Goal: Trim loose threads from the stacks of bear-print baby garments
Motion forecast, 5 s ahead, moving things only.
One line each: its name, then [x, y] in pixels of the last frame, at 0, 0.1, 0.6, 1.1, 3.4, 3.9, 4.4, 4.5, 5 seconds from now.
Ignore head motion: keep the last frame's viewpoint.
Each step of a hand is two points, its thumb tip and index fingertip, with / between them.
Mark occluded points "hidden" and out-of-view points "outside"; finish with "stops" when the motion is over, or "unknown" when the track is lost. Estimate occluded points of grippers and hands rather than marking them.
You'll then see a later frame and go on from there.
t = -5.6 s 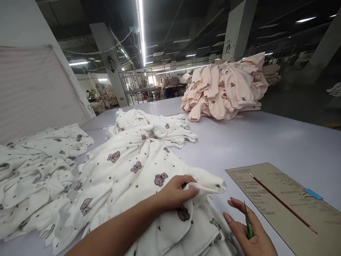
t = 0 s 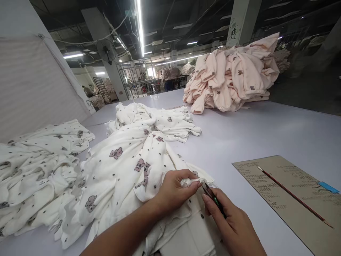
green thread snips: [214, 198] [213, 197] [214, 195] [214, 195] hidden outside [221, 193] [213, 193] [203, 193]
white bear-print baby garment: [136, 174] [136, 174] [136, 173] [136, 173] [134, 185] [127, 195] [132, 190] [132, 186] [123, 187]
left hand: [200, 183]/[199, 186] [200, 184]/[200, 187] [200, 187]/[203, 185] [199, 187]/[202, 185] [122, 237]/[138, 189] outside unknown
right hand: [204, 195]/[203, 202] [202, 193]/[203, 199] [211, 195]/[220, 221] [211, 195]/[222, 222] unknown

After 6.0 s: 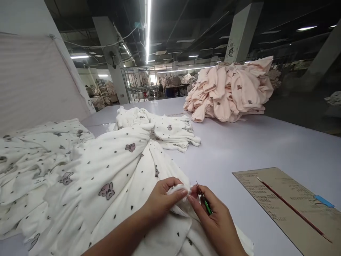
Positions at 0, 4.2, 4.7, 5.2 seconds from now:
green thread snips: [205, 203] hidden [246, 214] [230, 209]
left hand: [188, 189]/[185, 192] [187, 216]/[201, 213] [137, 123]/[149, 139] [191, 180]/[190, 194]

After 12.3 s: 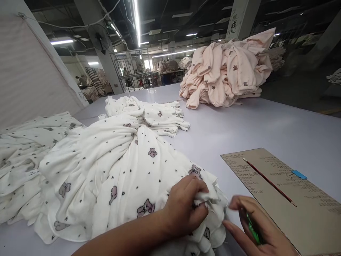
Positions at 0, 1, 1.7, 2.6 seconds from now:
green thread snips: hidden [220, 204] [229, 200] [247, 198]
left hand: [200, 203]/[207, 199] [201, 182]/[197, 185] [202, 186]/[201, 189] [175, 199]/[175, 186]

